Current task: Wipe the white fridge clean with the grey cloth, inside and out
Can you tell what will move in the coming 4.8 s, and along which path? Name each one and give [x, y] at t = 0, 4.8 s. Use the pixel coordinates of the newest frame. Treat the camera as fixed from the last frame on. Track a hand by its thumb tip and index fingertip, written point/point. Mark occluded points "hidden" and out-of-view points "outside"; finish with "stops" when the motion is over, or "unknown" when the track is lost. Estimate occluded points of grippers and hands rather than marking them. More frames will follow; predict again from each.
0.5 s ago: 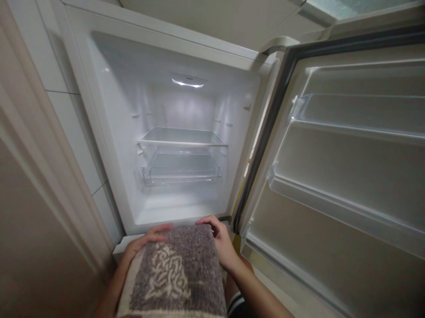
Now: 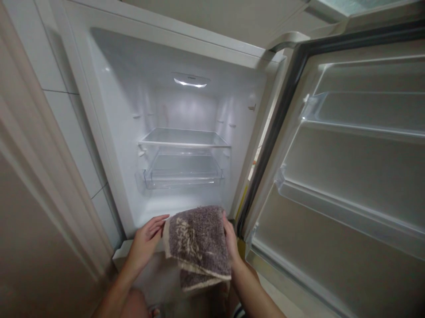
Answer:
grey patterned cloth: [198, 245] [155, 197]
left hand: [169, 227]/[166, 219] [151, 235]/[163, 217]
right hand: [220, 212]/[207, 224] [151, 200]/[154, 194]

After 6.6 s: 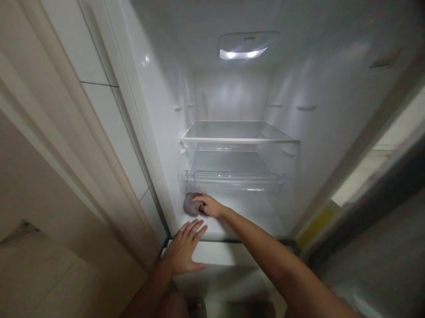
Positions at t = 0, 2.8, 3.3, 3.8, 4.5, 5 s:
grey patterned cloth: [193, 204] hidden hidden hidden [244, 199] [223, 200]
left hand: [206, 268]/[206, 227] [203, 262]/[206, 231] [203, 265]/[206, 228] [202, 261]/[206, 229] [202, 257]/[207, 230] [205, 267]/[207, 228]

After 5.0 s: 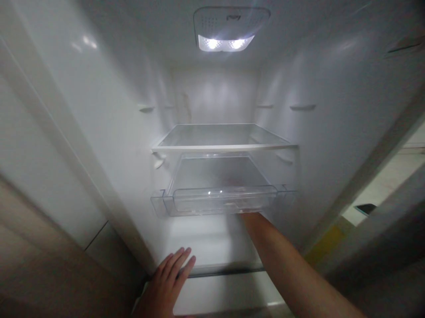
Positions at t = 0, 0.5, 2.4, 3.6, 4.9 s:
grey patterned cloth: [214, 215] [189, 219] [192, 242] hidden [241, 275]
clear plastic fridge drawer: [219, 189] [219, 189] [219, 189] [219, 189] [231, 249]
left hand: [194, 317]/[196, 259] [193, 308]/[195, 261] [193, 306]/[194, 266] [193, 310]/[194, 262] [214, 311]/[224, 282]

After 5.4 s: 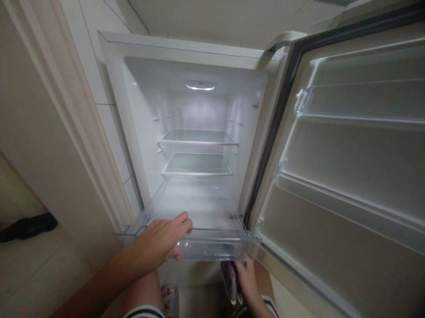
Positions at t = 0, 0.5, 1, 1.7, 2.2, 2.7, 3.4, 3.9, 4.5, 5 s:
grey patterned cloth: [230, 280] [233, 262] [188, 214] [178, 216] [193, 230] [186, 222] [178, 212] [192, 206] [207, 199] [182, 200]
left hand: [173, 251]/[185, 237] [188, 241]/[189, 239] [193, 245]/[190, 246] [192, 249]/[191, 249] [193, 247]/[191, 245] [193, 247]/[190, 248] [193, 241]/[191, 241] [195, 241]/[190, 240] [193, 241]/[189, 244] [193, 241]/[188, 244]
right hand: [232, 252]/[228, 259] [242, 262]/[232, 246] [185, 222]/[184, 204] [176, 218]/[170, 209] [191, 230]/[183, 233] unknown

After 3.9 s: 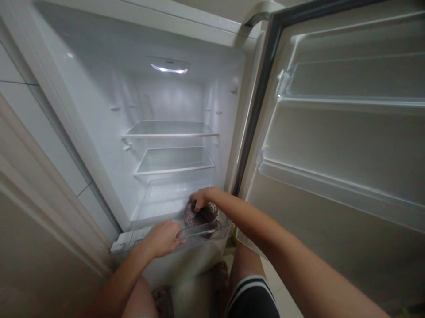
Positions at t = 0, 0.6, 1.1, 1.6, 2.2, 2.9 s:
grey patterned cloth: [175, 204] [190, 194] [163, 200] [192, 218] [177, 198] [165, 208]
left hand: [181, 241]/[176, 241] [179, 242]/[176, 246] [179, 241]/[174, 246] [178, 246]/[174, 247] [177, 250]/[176, 252] [179, 232]/[178, 227]

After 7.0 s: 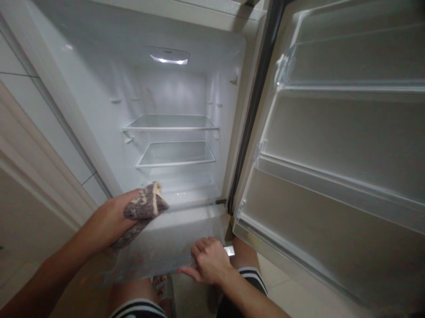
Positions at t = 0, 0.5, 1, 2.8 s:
grey patterned cloth: hidden [214, 221] [211, 213] [168, 185]
right hand: [177, 276]/[196, 257] [167, 280]/[189, 257] [167, 288]/[190, 262] [188, 272]/[199, 272]

